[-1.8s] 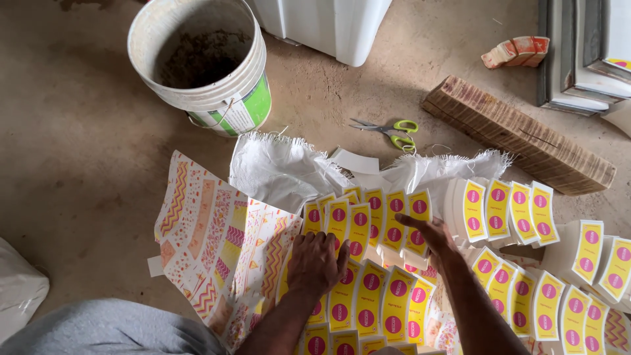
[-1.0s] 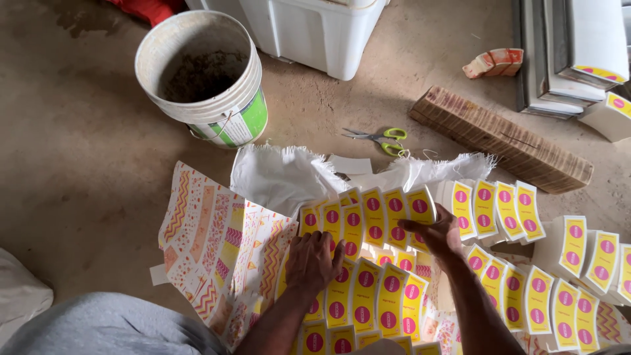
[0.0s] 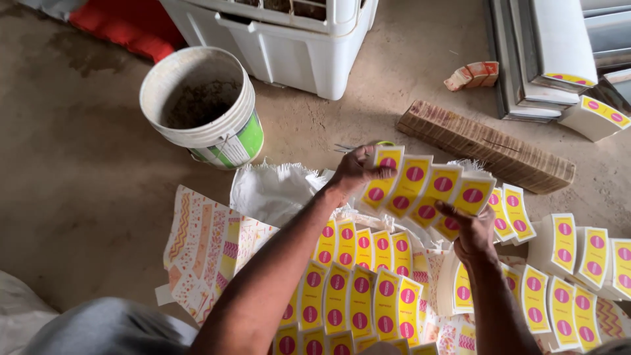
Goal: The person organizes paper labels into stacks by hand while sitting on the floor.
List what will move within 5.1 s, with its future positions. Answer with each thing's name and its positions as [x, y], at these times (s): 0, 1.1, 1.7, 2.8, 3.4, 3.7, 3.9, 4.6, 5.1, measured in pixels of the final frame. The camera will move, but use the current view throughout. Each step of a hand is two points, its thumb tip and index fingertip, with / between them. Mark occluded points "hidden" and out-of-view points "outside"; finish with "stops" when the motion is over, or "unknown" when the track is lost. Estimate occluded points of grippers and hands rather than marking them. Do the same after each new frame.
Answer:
thick stack of yellow and pink labels: [452, 200] [405, 272] [412, 279] [434, 265] [414, 270] [415, 269] [413, 265] [423, 264] [462, 248]
thick stack of yellow and pink labels: [394, 182] [348, 320] outside outside outside outside outside hidden outside
left hand: [394, 177]/[389, 157] [347, 296]/[332, 241] [318, 255]/[331, 228] [343, 234]/[361, 230] [365, 250]/[351, 229] [369, 248]/[354, 231] [371, 252]/[354, 244] [365, 258]/[358, 242] [336, 258]/[335, 247]
right hand: [438, 208]/[447, 191] [398, 294]/[416, 249] [402, 292]/[408, 252] [440, 244]/[423, 239] [414, 248]/[405, 246] [422, 244]/[409, 242] [398, 259]/[406, 254] [417, 258]/[416, 255] [485, 238]/[466, 223]

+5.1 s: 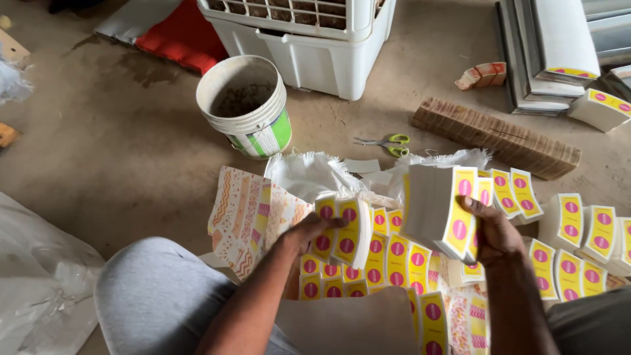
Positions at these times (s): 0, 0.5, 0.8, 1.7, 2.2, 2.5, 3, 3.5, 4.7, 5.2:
thick stack of yellow and pink labels: [449, 212] [427, 219] [410, 220] [382, 221] [377, 233] [371, 225] [377, 227] [379, 223] [367, 207] [376, 203]
thick stack of yellow and pink labels: [340, 232] [308, 271] stops
left hand: [344, 224]/[345, 221] [346, 199]/[325, 206] [362, 170]/[383, 184] [380, 216]/[372, 190] [387, 217]/[389, 208] [368, 198]/[375, 205] [375, 195]/[365, 211] [370, 185]/[363, 216] [338, 172]/[374, 185] [350, 162]/[382, 177]
right hand: [464, 200]/[452, 193] [448, 211]/[433, 202] [419, 211]/[410, 207] [388, 209]/[395, 201] [388, 193]/[379, 207] [392, 199]/[384, 214] [380, 198]/[383, 221] [385, 191]/[390, 207] [361, 202]/[367, 200] [371, 187]/[365, 189]

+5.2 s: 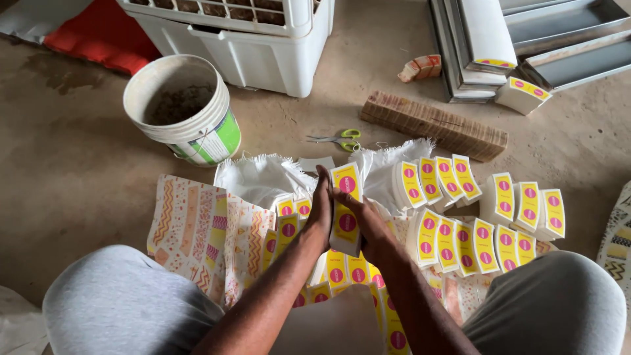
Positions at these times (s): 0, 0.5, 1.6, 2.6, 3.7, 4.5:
thick stack of yellow and pink labels: [345, 209] [487, 153] [560, 284] hidden hidden hidden
thick stack of yellow and pink labels: [296, 242] [296, 242] [296, 242] [296, 242] [301, 258] [306, 218]
left hand: [315, 170]/[348, 181] [332, 191]/[331, 183] [324, 227]/[311, 203] [313, 224]/[289, 202] [297, 249]/[281, 241] [304, 201]/[307, 200]
right hand: [339, 194]/[333, 196] [487, 154]/[481, 169] [560, 279]/[550, 289] [524, 218]/[509, 211] [312, 247]/[321, 246] [326, 206]/[321, 206]

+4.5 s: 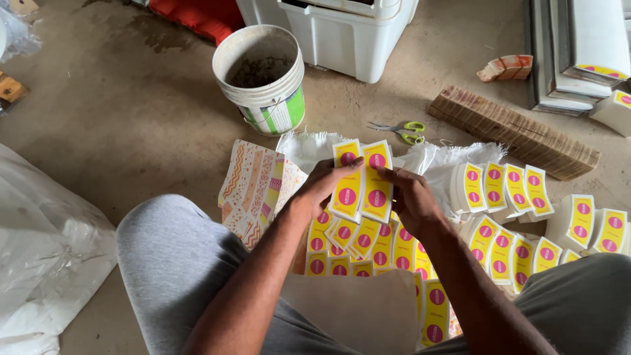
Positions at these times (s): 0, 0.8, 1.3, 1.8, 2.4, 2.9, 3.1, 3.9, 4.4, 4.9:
thick stack of yellow and pink labels: [361, 182] [371, 199] [378, 188] [379, 198] [381, 196] [430, 184] [388, 191] [365, 202] outside outside
left hand: [362, 165]/[363, 167] [370, 169]/[364, 180] [387, 174]/[374, 177] [364, 157]/[351, 182] [360, 155]/[361, 174] [328, 142]/[332, 169] [338, 158]/[347, 173] [336, 150]/[361, 167] [355, 171]/[352, 181] [358, 178]/[350, 178]
right hand: [383, 175]/[376, 175] [374, 190]/[375, 214] [388, 176]/[389, 185] [398, 171]/[401, 199] [403, 167]/[391, 185] [450, 149]/[441, 167] [407, 154]/[403, 173] [370, 173]/[361, 174] outside outside

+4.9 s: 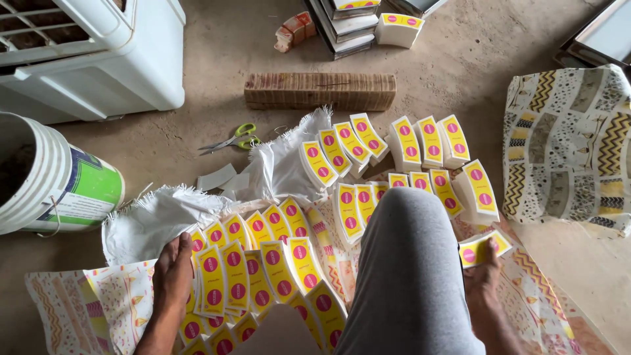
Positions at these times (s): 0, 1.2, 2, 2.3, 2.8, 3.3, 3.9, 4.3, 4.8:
thin stack of yellow and pink labels: [224, 279] [224, 279] [231, 269] [196, 232] [202, 230] [203, 231] [199, 246] [198, 270] [195, 255]
left hand: [184, 234]/[187, 232] [241, 281]/[190, 259] [227, 258]/[207, 252] [186, 223]/[192, 225] [183, 218]/[212, 217] [157, 222]/[196, 212] [187, 219]/[203, 209] [208, 229]/[230, 226] [194, 221]/[220, 216]

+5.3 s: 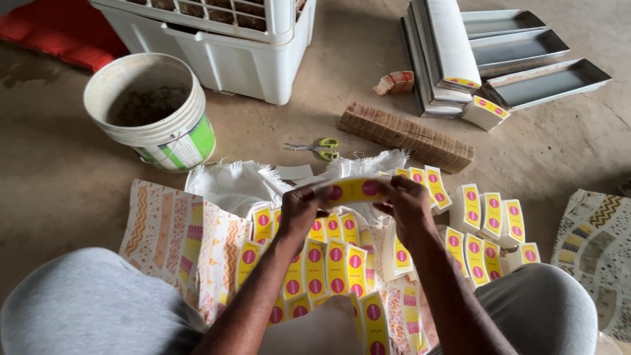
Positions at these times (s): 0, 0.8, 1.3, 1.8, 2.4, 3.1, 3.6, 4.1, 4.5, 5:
thin stack of yellow and pink labels: [353, 190] [458, 235] [467, 258] stops
two-column bunch of yellow and pink labels: hidden [297, 219] [297, 219] [297, 219] [297, 219] [294, 198] [294, 197] [317, 166] [327, 151] [373, 211]
left hand: [328, 186]/[332, 184] [344, 217]/[337, 217] [314, 213]/[308, 212] [281, 232]/[269, 227] [290, 233]/[278, 236] [290, 230]/[280, 236] [291, 229]/[281, 235] [293, 229]/[282, 237] [292, 227]/[279, 221] [356, 212]/[360, 216]
right hand: [370, 187]/[369, 189] [464, 233]/[470, 241] [465, 257]/[486, 254] [343, 228]/[351, 230] [327, 223]/[337, 229] [300, 217]/[301, 215] [298, 217]/[302, 214] [326, 190]/[326, 192] [343, 166]/[344, 155] [366, 203]/[368, 203]

